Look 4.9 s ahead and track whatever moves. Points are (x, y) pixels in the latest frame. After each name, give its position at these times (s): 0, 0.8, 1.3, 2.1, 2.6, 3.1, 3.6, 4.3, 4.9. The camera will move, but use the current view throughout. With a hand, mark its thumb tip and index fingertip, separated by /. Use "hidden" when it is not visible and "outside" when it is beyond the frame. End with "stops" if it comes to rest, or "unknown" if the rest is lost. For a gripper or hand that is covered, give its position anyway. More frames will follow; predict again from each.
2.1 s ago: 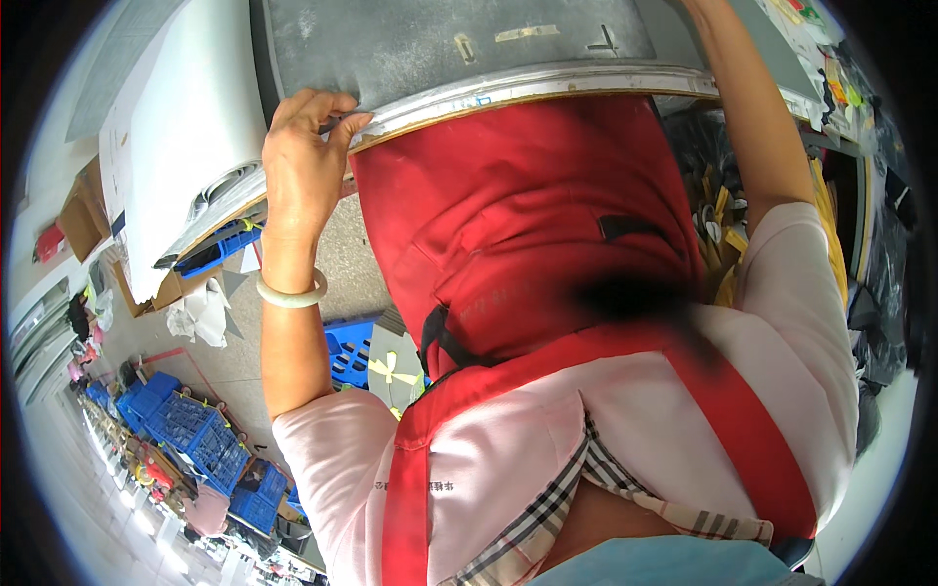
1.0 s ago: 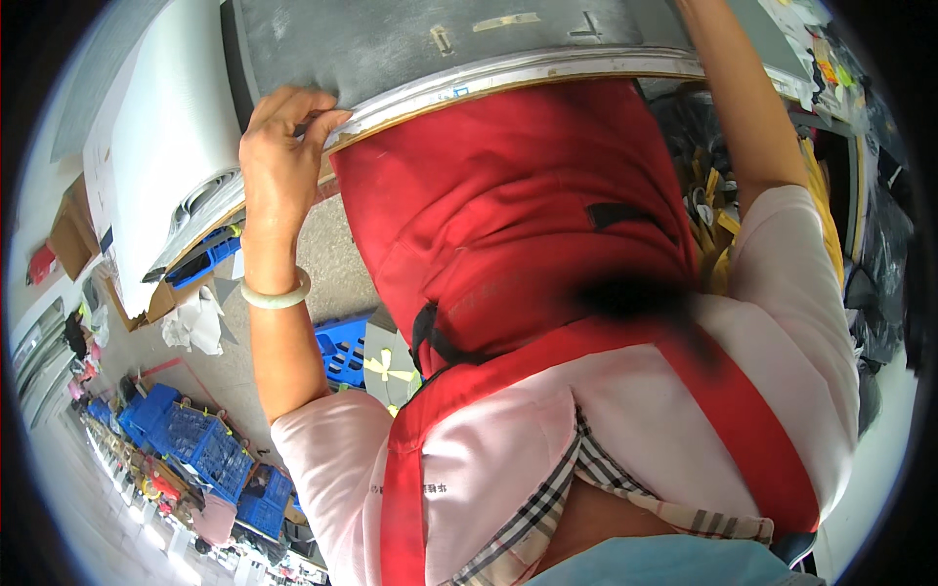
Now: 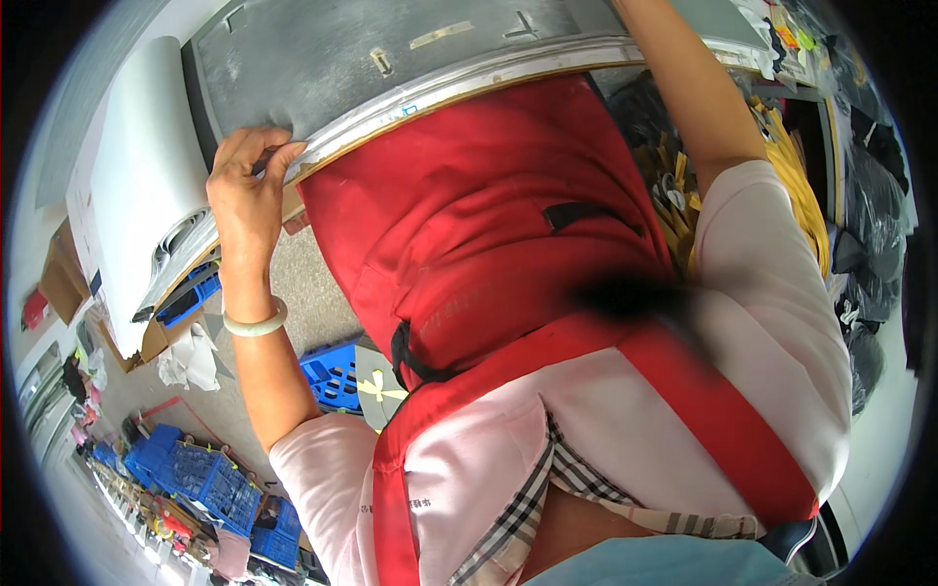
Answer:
gray metal template with slots: (378, 34) (423, 14) stops
white tailor's chalk: hidden outside (517, 28) outside outside outside (247, 7) (253, 57) (265, 118)
left hand: (295, 147)/(284, 139) (416, 18)/(412, 12) (407, 14)/outside (411, 20)/outside (415, 23)/outside (415, 18)/outside (430, 19)/outside (432, 14)/outside (421, 19)/outside
right hand: outside outside (522, 24)/(530, 21) outside outside outside (240, 4)/outside (241, 6)/(250, 5) (265, 127)/(276, 117)

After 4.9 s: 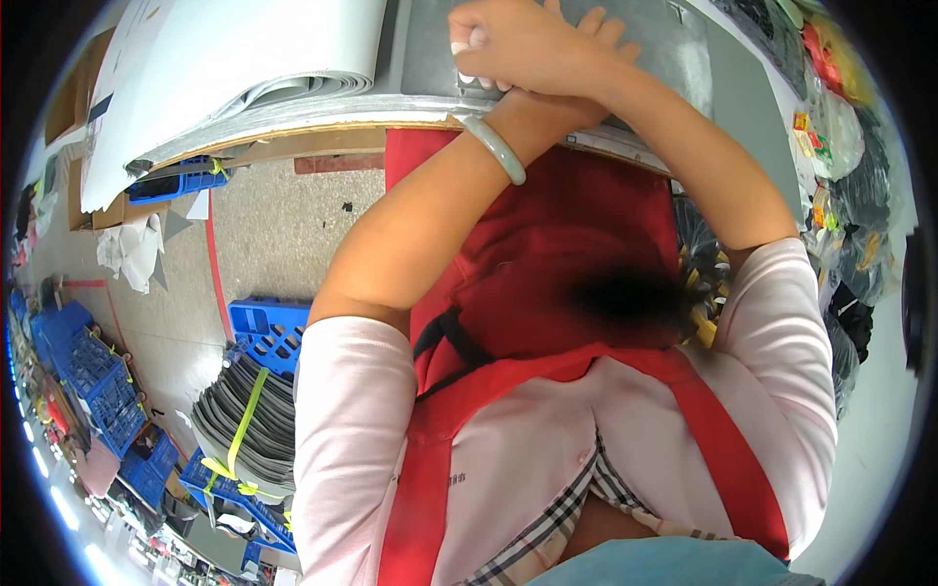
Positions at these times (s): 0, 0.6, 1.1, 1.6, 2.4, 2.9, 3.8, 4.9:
gray metal template with slots: (657, 51) (657, 51) (657, 51) (576, 41) (629, 58) (628, 63) (617, 61) (602, 55)
white tailor's chalk: (463, 50) (460, 77) (703, 45) hidden hidden hidden hidden hidden
left hand: (608, 71)/(608, 37) (629, 87)/(628, 47) (622, 70)/(619, 48) (655, 145)/(689, 133) (555, 106)/(557, 89) (565, 106)/(557, 92) (619, 119)/(615, 107) (605, 112)/(603, 109)
right hand: (460, 58)/(470, 58) (491, 78)/(501, 64) (698, 43)/(701, 47) (708, 31)/(703, 27) (773, 44)/(753, 24) (761, 50)/(742, 28) (750, 48)/(729, 25) (746, 48)/(725, 26)

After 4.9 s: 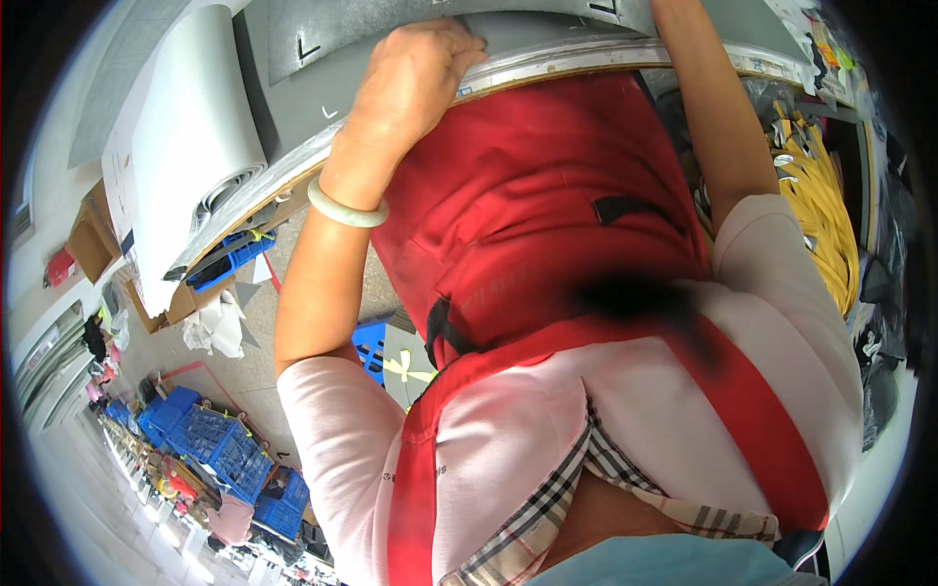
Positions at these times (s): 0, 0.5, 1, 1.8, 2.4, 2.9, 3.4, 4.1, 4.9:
gray metal template with slots: (425, 7) (417, 10) (411, 10) (357, 19) (357, 21) (348, 22) (338, 23) (350, 20) (431, 5)
left hand: (475, 51)/(477, 47) (473, 50)/(473, 46) (473, 53)/(475, 43) (471, 52)/(471, 42) (475, 54)/(472, 43) (474, 52)/(472, 49) (477, 47)/(477, 42) (477, 48)/(475, 45) (461, 64)/(488, 34)

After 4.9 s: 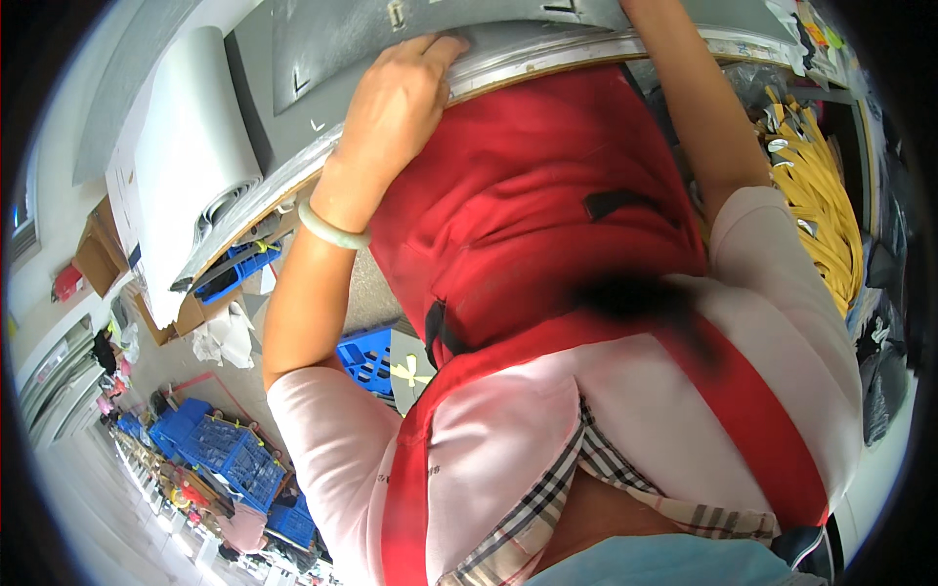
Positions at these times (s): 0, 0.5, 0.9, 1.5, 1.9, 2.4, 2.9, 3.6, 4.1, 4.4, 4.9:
gray metal template with slots: (410, 15) outside outside outside outside (406, 18) (406, 34) (415, 17) outside stops
white tailor's chalk: hidden hidden outside outside outside hidden hidden hidden hidden hidden (554, 20)
gray fabric sheet with white backing: (308, 117) (346, 88) (276, 52) (212, 151) (190, 149) stops
left hand: (441, 71)/(464, 39) outside outside (172, 273)/(170, 285) (126, 224)/(112, 225) (357, 117)/(341, 97) (356, 119)/(341, 109) (351, 123)/(339, 113) (423, 58)/(420, 42) (439, 4)/(431, 6) (444, 8)/outside

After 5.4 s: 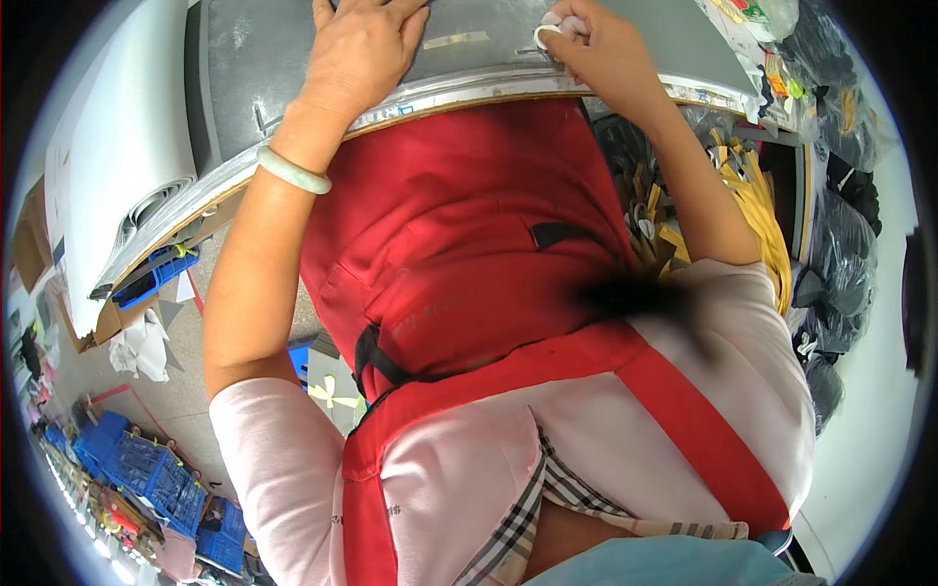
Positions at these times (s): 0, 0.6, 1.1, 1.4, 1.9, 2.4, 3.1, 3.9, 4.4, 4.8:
gray metal template with slots: (403, 51) (403, 51) (403, 51) (403, 51) (403, 51) (403, 51) (403, 51) (403, 51) (403, 51) (370, 20)
white tailor's chalk: (545, 35) outside outside outside outside outside (280, 91) (259, 124) outside hidden
left hand: (423, 13)/outside (423, 23)/outside (425, 23)/outside (426, 22)/outside (435, 22)/outside (438, 26)/outside (441, 22)/outside (447, 27)/outside (430, 21)/(429, 0) (473, 64)/(493, 28)
right hand: (549, 32)/(552, 26) outside outside outside outside outside (271, 81)/(283, 81) (272, 93)/(278, 67) outside outside

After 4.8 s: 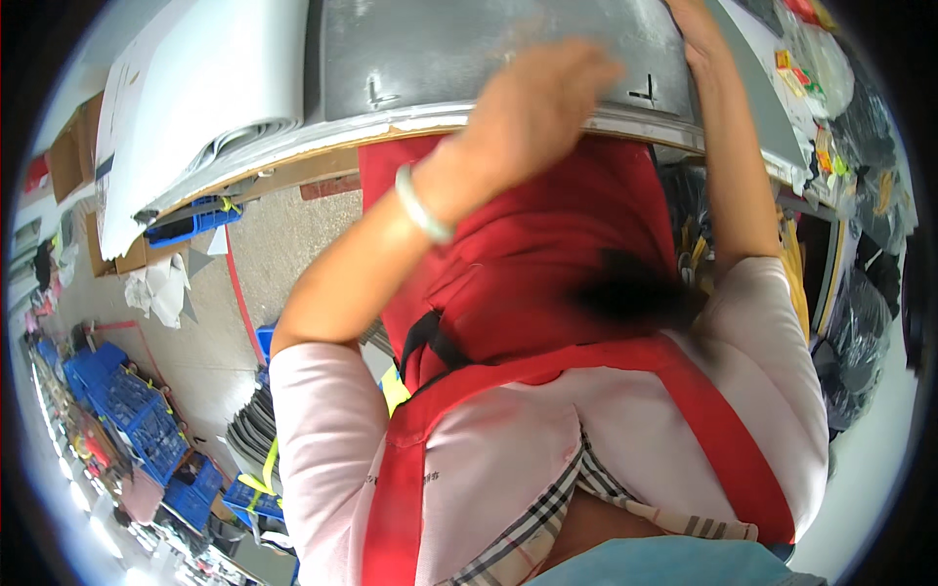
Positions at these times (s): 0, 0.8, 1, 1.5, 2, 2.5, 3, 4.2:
gray metal template with slots: (495, 29) (533, 23) (559, 11) outside outside (521, 4) (522, 37) (509, 36)
white tailor's chalk: hidden hidden hidden (811, 28) outside outside hidden hidden
gray fabric sheet with white backing: (762, 95) (762, 95) (762, 95) (503, 70) (206, 81) (221, 60) stops
left hand: (586, 96)/(610, 69) (474, 90)/(497, 70) (543, 93)/(578, 74) outside (121, 194)/(123, 207) (121, 149)/(103, 142) (432, 103)/(422, 70) (418, 106)/(406, 92)
right hand: outside outside outside (806, 27)/outside (758, 3)/outside outside outside outside

